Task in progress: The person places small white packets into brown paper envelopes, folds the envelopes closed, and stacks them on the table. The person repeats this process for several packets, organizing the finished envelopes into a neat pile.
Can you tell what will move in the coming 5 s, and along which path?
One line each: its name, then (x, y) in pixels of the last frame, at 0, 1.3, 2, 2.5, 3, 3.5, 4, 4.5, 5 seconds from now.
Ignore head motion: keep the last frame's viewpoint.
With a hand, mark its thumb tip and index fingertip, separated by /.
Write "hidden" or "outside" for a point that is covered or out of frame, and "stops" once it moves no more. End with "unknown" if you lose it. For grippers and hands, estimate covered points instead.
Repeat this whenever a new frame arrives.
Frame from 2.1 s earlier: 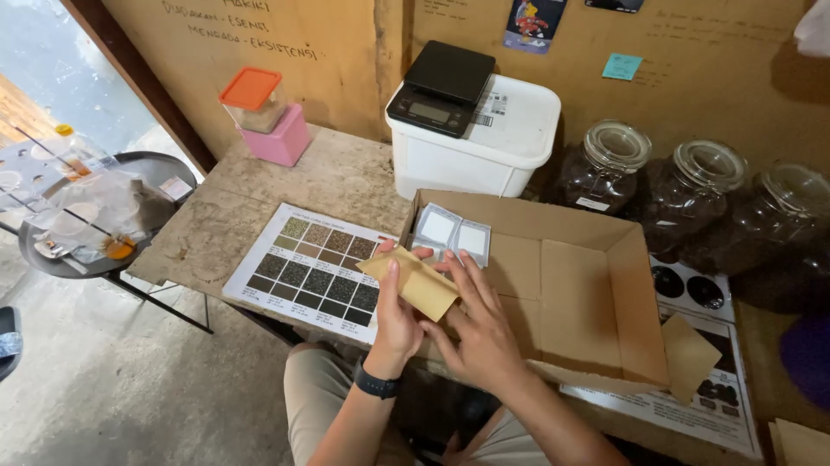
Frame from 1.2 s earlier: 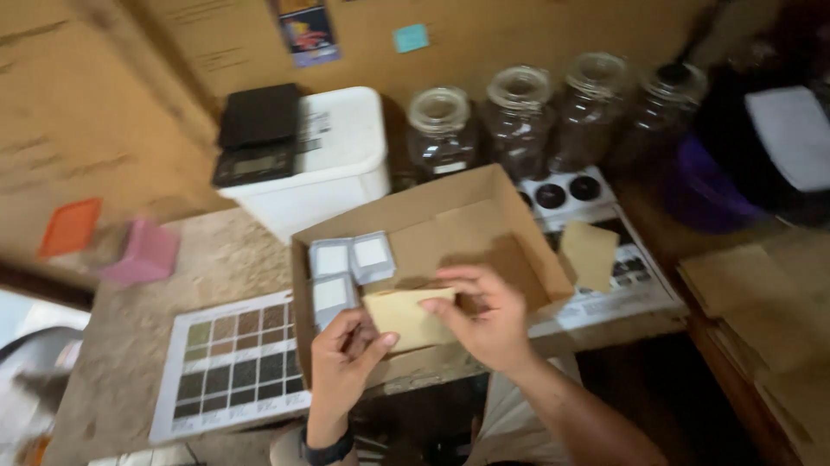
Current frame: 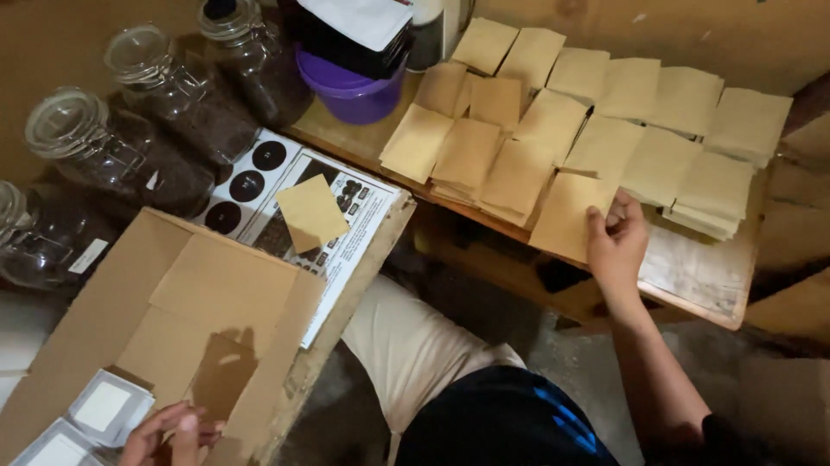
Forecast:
brown paper envelope: (572, 216) (561, 235) (561, 235) (561, 235) (561, 235) (561, 235) hidden hidden hidden
brown paper envelope: (311, 212) (311, 212) (302, 220) (305, 221) (313, 213) (259, 244) (142, 397) (118, 434) outside
left hand: (190, 412)/(193, 405) (185, 435)/(182, 422) (187, 429)/(184, 418) (189, 439)/(174, 421) (177, 441)/(110, 424) (179, 438)/(149, 416) outside outside outside
right hand: (597, 208)/(607, 192) (335, 252)/(328, 245) (337, 238)/(312, 234) (326, 242)/(320, 239) (336, 224)/(329, 216) (281, 241)/(279, 240) (171, 354)/(159, 353) (151, 452)/(127, 444) outside/(119, 462)

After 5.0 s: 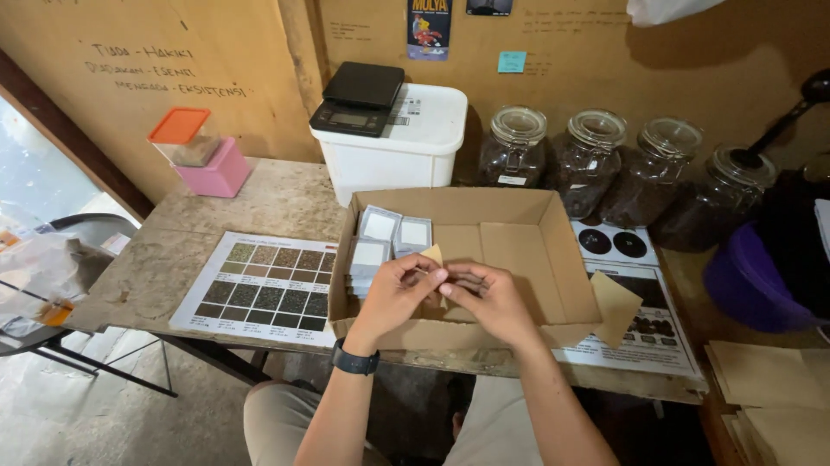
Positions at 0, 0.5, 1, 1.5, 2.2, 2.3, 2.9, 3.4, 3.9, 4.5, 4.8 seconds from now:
brown paper envelope: (432, 263) (430, 268) (419, 263) (402, 251) (402, 258) (403, 259) (389, 261) (370, 246) (365, 248) stops
small white packet: (414, 233) (414, 233) (414, 233) (414, 233) (414, 233) (414, 233) (414, 233) (414, 233) (413, 228) (442, 182) (428, 218)
left hand: (442, 273)/(444, 275) (442, 279)/(439, 282) (430, 278)/(429, 283) (434, 263)/(426, 258) (388, 250)/(381, 218) (389, 253)/(383, 218) (383, 242)/(371, 220) (331, 227)/(336, 231) (325, 227)/(344, 227) (322, 227)/(337, 228) (322, 228)/(333, 230)
right hand: (442, 292)/(441, 267) (445, 295)/(439, 271) (452, 288)/(439, 287) (444, 274)/(437, 269) (403, 292)/(422, 306) (405, 298)/(425, 314) (389, 312)/(410, 303) (415, 250)/(410, 235) (416, 249)/(413, 243) (459, 160)/(450, 165) (429, 219)/(439, 206)

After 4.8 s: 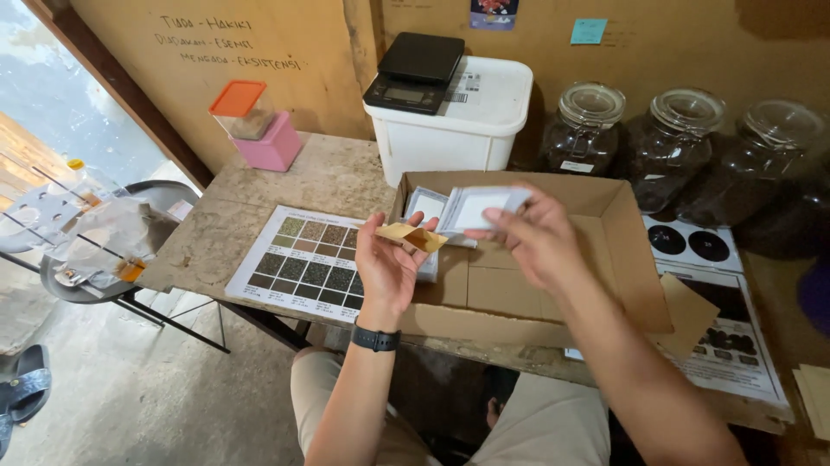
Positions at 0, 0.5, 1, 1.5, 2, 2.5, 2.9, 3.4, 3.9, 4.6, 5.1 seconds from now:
brown paper envelope: (411, 237) (408, 234) (410, 232) (413, 233) (411, 233) (415, 234) (408, 241) (415, 241) (486, 232) (474, 277) (466, 285)
small white packet: (481, 211) (453, 246) (458, 246) (453, 248) (444, 247) hidden hidden hidden hidden hidden hidden
left hand: (371, 216)/(381, 217) (375, 215)/(393, 218) (374, 215)/(402, 219) (379, 215)/(392, 216) (382, 216)/(394, 211) (384, 215)/(392, 209) (395, 223)/(396, 204) (398, 224)/(404, 206) (457, 251)/(456, 245) (480, 253)/(477, 257) (454, 244)/(457, 259)
right hand: (485, 215)/(496, 200) (455, 251)/(455, 241) (466, 248)/(461, 243) (452, 258)/(445, 238) (450, 252)/(449, 245) (425, 273)/(432, 250) (425, 277)/(427, 268) (432, 284)/(431, 276) (504, 248)/(546, 220) (487, 254)/(491, 239) (485, 255)/(482, 247)

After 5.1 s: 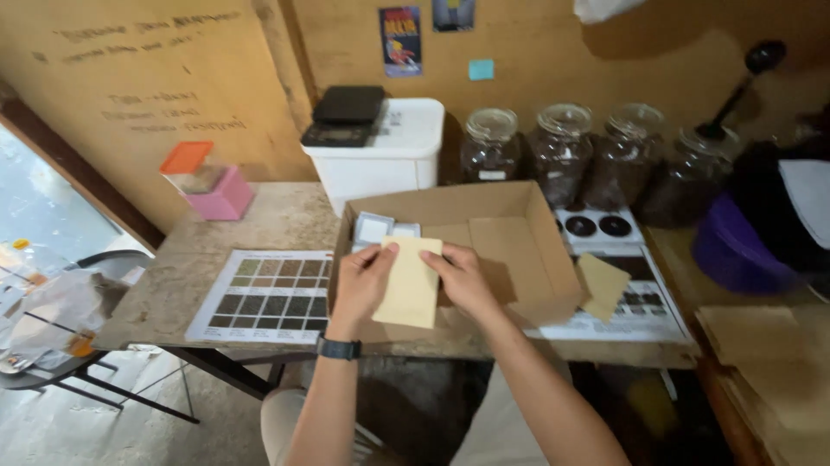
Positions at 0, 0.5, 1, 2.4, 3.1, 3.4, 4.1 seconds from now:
brown paper envelope: (409, 281) (537, 293) outside outside hidden hidden hidden
brown paper envelope: (603, 286) (603, 286) (603, 286) (591, 275) (430, 241) (412, 243) (375, 239)
left hand: (392, 246)/(396, 258) (405, 249)/(408, 251) (405, 270)/(401, 272) (420, 279)/(415, 272) (378, 252)/(391, 255) (378, 252)/(382, 259) (391, 259)/(389, 258)
right hand: (422, 253)/(419, 248) (577, 295)/(560, 296) outside (614, 317)/(598, 316) (474, 229)/(464, 224) (458, 232)/(455, 224) (396, 277)/(392, 259)

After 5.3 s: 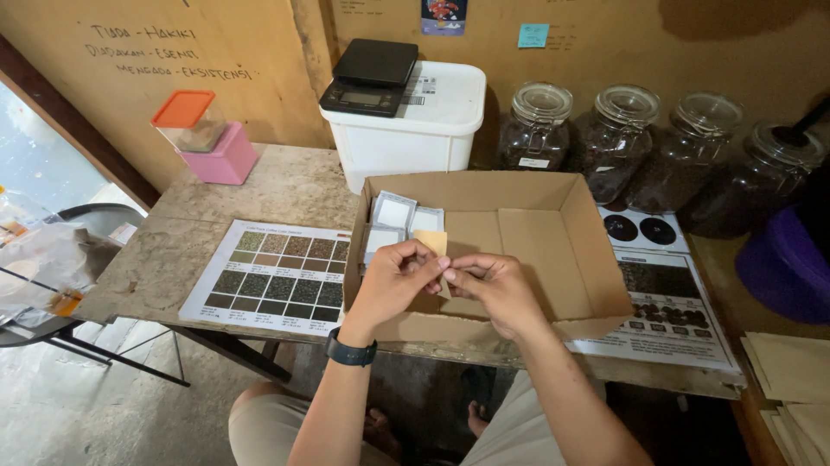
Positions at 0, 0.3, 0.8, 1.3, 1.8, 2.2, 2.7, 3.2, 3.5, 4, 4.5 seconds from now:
brown paper envelope: (433, 252) (432, 253) (434, 254) (434, 257) (435, 263) (434, 267) (420, 245) (403, 249) (387, 253) (385, 256) (377, 257)
left hand: (443, 261)/(441, 269) (442, 260)/(441, 269) (443, 260)/(440, 273) (446, 263)/(440, 275) (441, 261)/(443, 273) (439, 272)/(442, 280) (436, 269)/(433, 279) (400, 229)/(391, 206) (368, 230)/(375, 212) (368, 234)/(373, 212) (360, 237)/(378, 217)
right hand: (448, 273)/(447, 264) (449, 271)/(449, 263) (448, 279)/(448, 268) (444, 284)/(446, 272) (449, 282)/(447, 270) (445, 281)/(444, 268) (456, 276)/(432, 269) (440, 281)/(423, 288) (432, 294)/(422, 289) (410, 307)/(396, 296) (407, 306)/(402, 306)

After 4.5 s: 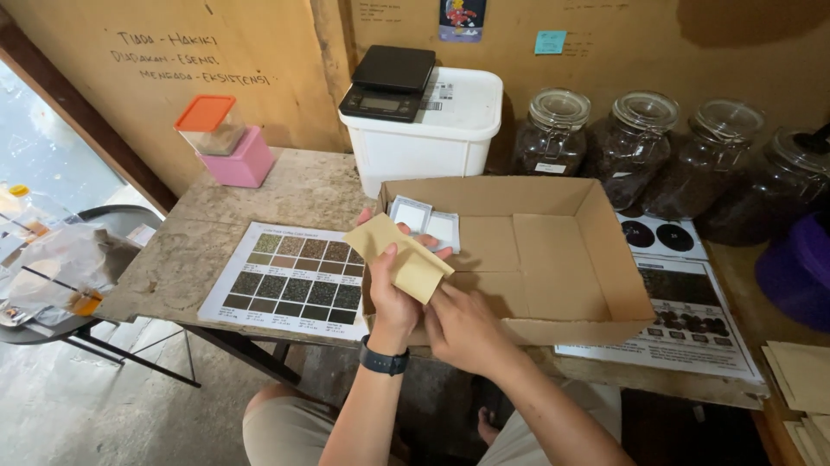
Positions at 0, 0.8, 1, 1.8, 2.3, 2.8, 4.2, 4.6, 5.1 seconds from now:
brown paper envelope: (399, 259) (396, 264) (396, 264) (382, 259) (385, 258) (383, 257) (381, 247) (383, 251) (388, 250)
small white packet: (442, 230) (442, 230) (442, 230) (442, 230) (441, 229) (472, 219) (456, 244) (456, 243) (454, 234)
left hand: (385, 239)/(401, 219) (379, 250)/(361, 216) (380, 252)/(366, 218) (331, 244)/(357, 239) (334, 240)/(361, 237) (337, 240)/(360, 238) (373, 237)/(338, 251) (362, 245)/(337, 254) (364, 244)/(344, 253)
right hand: (429, 308)/(423, 308) (426, 314)/(425, 315) (427, 316)/(426, 317) (446, 242)/(441, 226) (456, 250)/(443, 241) (481, 207)/(475, 188) (442, 232)/(444, 226) (444, 231)/(446, 224) (448, 217)/(451, 211)

